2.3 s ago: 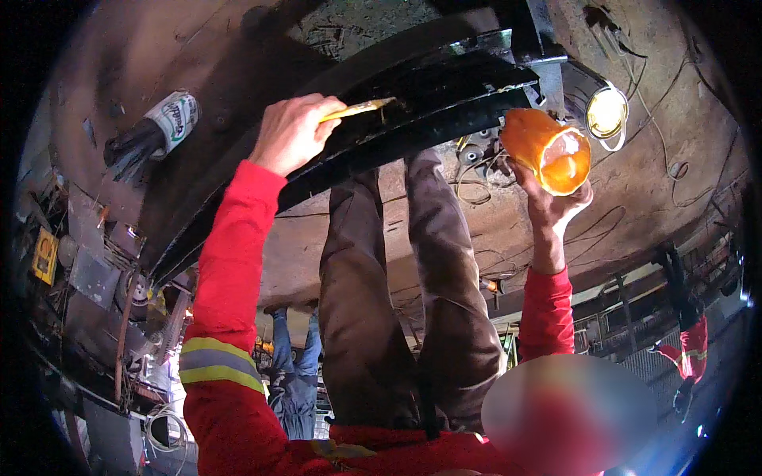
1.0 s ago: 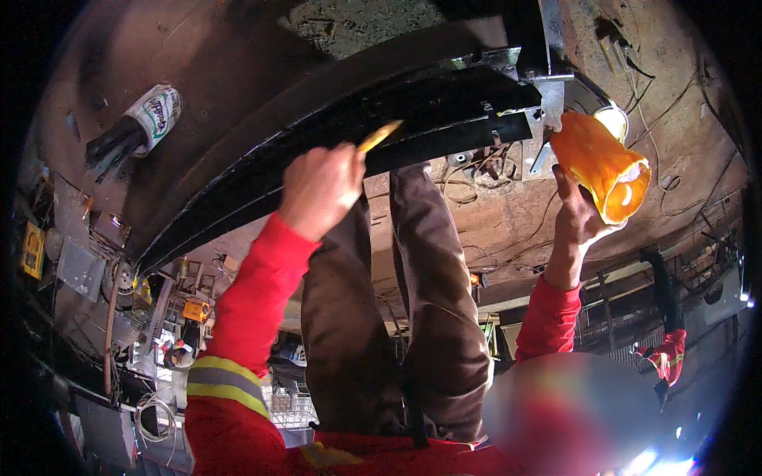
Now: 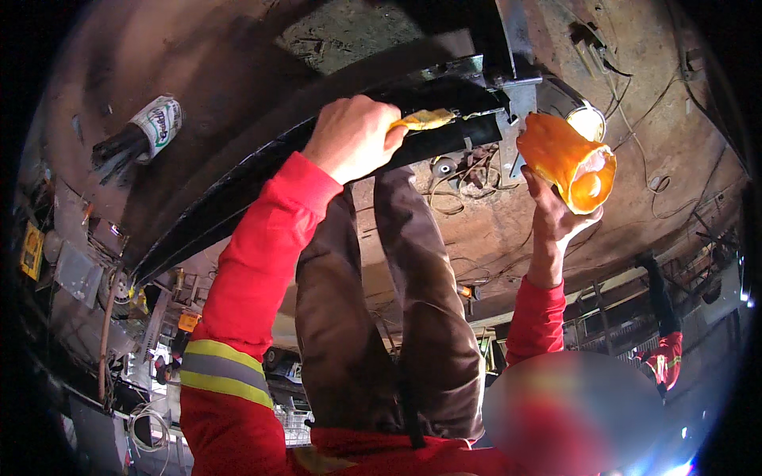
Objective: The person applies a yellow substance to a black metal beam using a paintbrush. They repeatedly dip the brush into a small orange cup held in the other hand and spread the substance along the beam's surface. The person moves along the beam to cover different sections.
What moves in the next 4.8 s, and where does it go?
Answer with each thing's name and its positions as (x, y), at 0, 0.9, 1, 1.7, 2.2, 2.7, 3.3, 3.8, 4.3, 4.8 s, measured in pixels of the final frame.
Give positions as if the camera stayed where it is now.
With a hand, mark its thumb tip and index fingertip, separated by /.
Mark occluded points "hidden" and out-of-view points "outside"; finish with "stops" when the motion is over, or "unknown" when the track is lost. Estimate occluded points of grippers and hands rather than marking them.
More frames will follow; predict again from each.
yellow paintbrush: (414, 120) (370, 141) (348, 125) (298, 163) (310, 160) (423, 120) (386, 37) outside (322, 1) (245, 29)
small orange cup: (568, 162) (563, 159) (565, 153) (542, 129) (548, 133) (561, 122) (543, 88) outside outside outside
left hand: (400, 130)/(384, 131) (341, 143)/(349, 134) (324, 130)/(332, 119) (281, 170)/(282, 161) (299, 165)/(301, 158) (400, 131)/(402, 127) (348, 58)/(350, 31) outside (260, 44)/(270, 29) (185, 113)/(196, 86)
right hand: (526, 170)/(567, 150) (524, 163)/(566, 147) (527, 160)/(570, 144) (496, 142)/(544, 116) (492, 147)/(543, 116) (515, 137)/(561, 114) (513, 106)/(549, 71) (469, 13)/outside (434, 11)/outside (374, 1)/outside

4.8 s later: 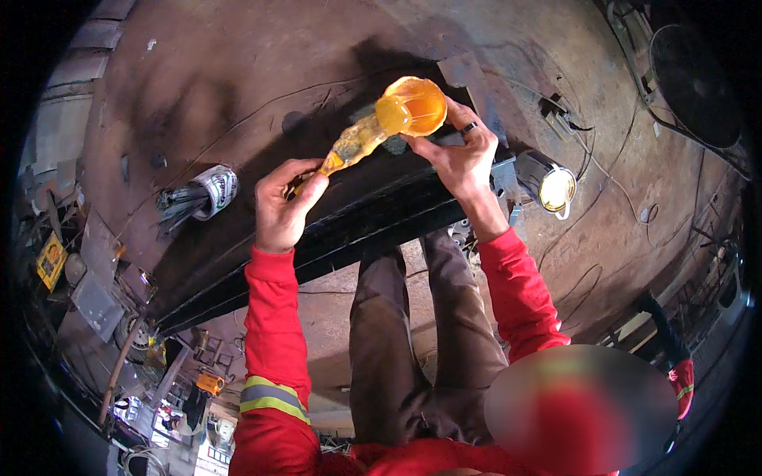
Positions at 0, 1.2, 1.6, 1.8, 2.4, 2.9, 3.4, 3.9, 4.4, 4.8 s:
yellow paintbrush: (354, 144) (351, 128) (246, 129) (155, 151) (355, 161) (445, 188) (454, 193) (460, 186) (460, 183) (450, 185)
small orange cup: (414, 106) (457, 77) (484, 50) (498, 54) (604, 93) (574, 134) (566, 140) (564, 145) (558, 154) (555, 151)
left hand: (322, 180)/(322, 167) (314, 182)/(305, 160) (217, 202)/(217, 179) (152, 218)/(157, 200) (322, 193)/(322, 175) (433, 194)/(432, 187) (442, 200)/(442, 193) (449, 191)/(447, 186) (448, 189)/(450, 183) (436, 188)/(438, 180)
right hand: (410, 135)/(433, 93) (430, 124)/(464, 82) (451, 92)/(481, 62) (465, 85)/(491, 65) (561, 109)/(584, 84) (551, 148)/(569, 134) (543, 154)/(561, 138) (541, 160)/(557, 146) (537, 167)/(553, 153) (531, 167)/(546, 154)

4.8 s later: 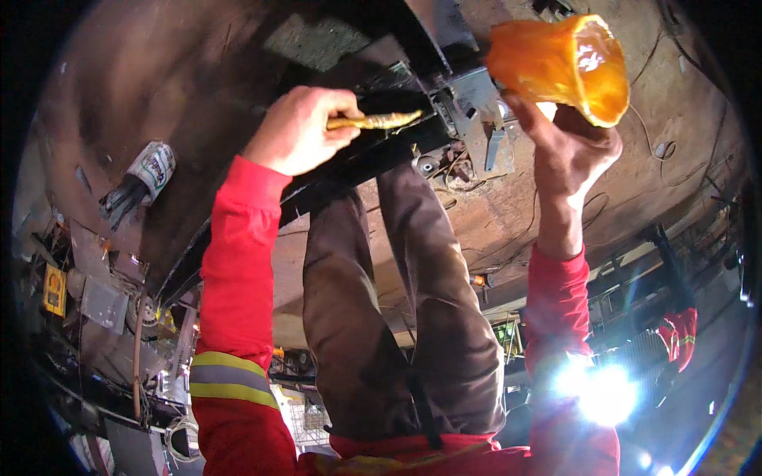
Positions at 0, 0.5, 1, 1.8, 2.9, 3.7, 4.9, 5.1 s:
yellow paintbrush: (374, 121) (355, 107) (372, 130) (346, 146) (208, 275) (138, 275) hidden hidden
small orange cup: (560, 68) (527, 64) (529, 89) (474, 166) (275, 392) outside hidden hidden
left hand: (351, 131)/(353, 118) (335, 122)/(334, 111) (351, 138)/(349, 127) (330, 151)/(331, 139) (209, 291)/(216, 288) (153, 289)/(158, 284) unknown
right hand: (507, 96)/(539, 71) (480, 103)/(514, 65) (475, 126)/(517, 85) (423, 190)/(469, 157) (297, 406)/(303, 379) outside unknown

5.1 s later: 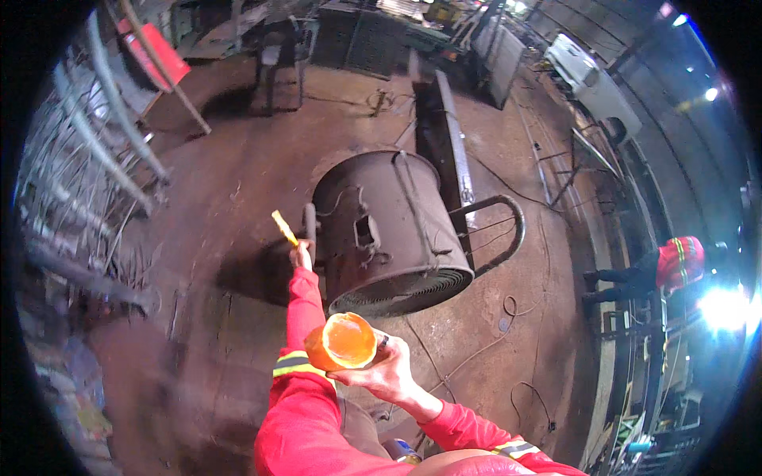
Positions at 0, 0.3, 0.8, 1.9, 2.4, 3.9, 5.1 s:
yellow paintbrush: (287, 231) (262, 211) (258, 230) hidden (580, 464) outside outside
small orange cup: (343, 343) (336, 308) (365, 321) (638, 413) outside outside outside
large drum floor fan: (391, 232) (369, 207) (370, 215) hidden hidden outside hidden
left hand: (283, 247)/(289, 248) (282, 223)/(288, 228) (275, 238)/(281, 244) (579, 356)/(573, 358) (570, 468)/(567, 469) outside outside
right hand: (321, 389)/(322, 353) (325, 342)/(332, 306) (356, 352)/(359, 317) (630, 419)/(635, 416) outside outside outside

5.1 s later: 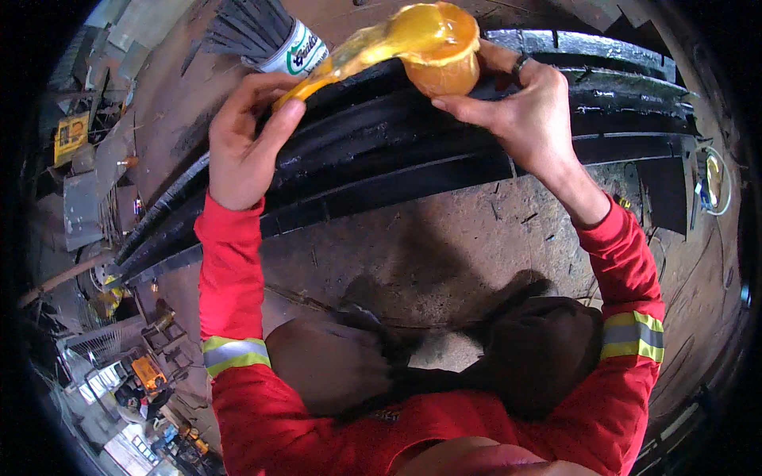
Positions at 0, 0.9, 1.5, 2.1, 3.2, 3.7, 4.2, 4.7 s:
yellow paintbrush: (349, 59) (294, 34) (89, 70) (392, 104) (468, 94) (503, 78) (501, 90) (492, 69)
small orange cup: (441, 51) (467, 50) (485, 69) (589, 67) (662, 155) (657, 161) (650, 164) (648, 168)
left hand: (299, 109)/(297, 86) (243, 104)/(229, 82) (94, 117)/(92, 87) (345, 131)/(339, 115) (421, 124)/(431, 100) (457, 103)/(478, 84) (451, 105)/(483, 91) (416, 96)/(476, 82)
right hand: (449, 103)/(470, 49) (463, 127)/(489, 53) (476, 132)/(498, 76) (588, 77)/(595, 42) (640, 181)/(662, 160) (637, 187)/(659, 166) (631, 189)/(653, 170) (627, 195)/(648, 173)

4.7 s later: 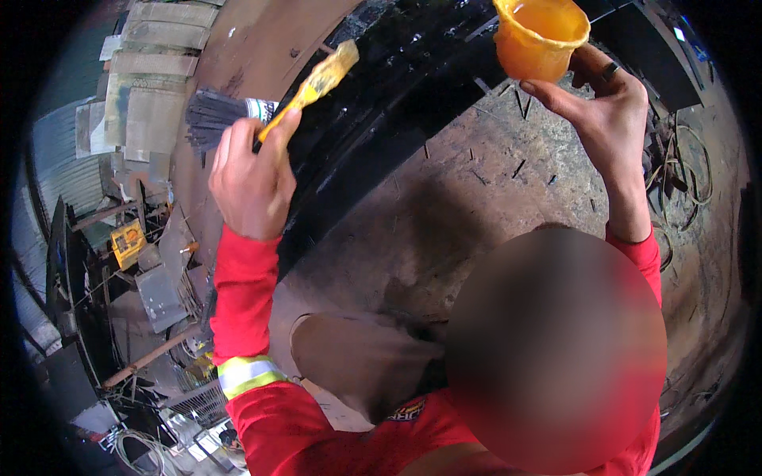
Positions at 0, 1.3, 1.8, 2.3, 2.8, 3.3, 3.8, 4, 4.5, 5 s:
yellow paintbrush: (310, 90) (287, 135) (298, 117) (289, 165) (271, 164) (286, 139) (283, 134) (278, 136) (280, 150) (283, 209)
small orange cup: (539, 39) (500, 59) (499, 60) (496, 65) (478, 76) (466, 87) (465, 91) (469, 89) (462, 92) (435, 119)
left hand: (275, 148)/(294, 115) (269, 167)/(266, 155) (271, 158)/(267, 148) (269, 205)/(272, 188) (257, 209)/(256, 189) (271, 195)/(270, 176) (277, 176)/(275, 162) (275, 177)/(271, 165) (277, 197)/(280, 177) (274, 233)/(272, 223)
right hand: (530, 88)/(552, 45) (497, 115)/(517, 59) (493, 118)/(512, 63) (488, 123)/(507, 69) (471, 136)/(489, 79) (463, 151)/(480, 90) (461, 154)/(477, 96) (465, 151)/(479, 101) (459, 150)/(475, 94) (437, 189)/(444, 132)

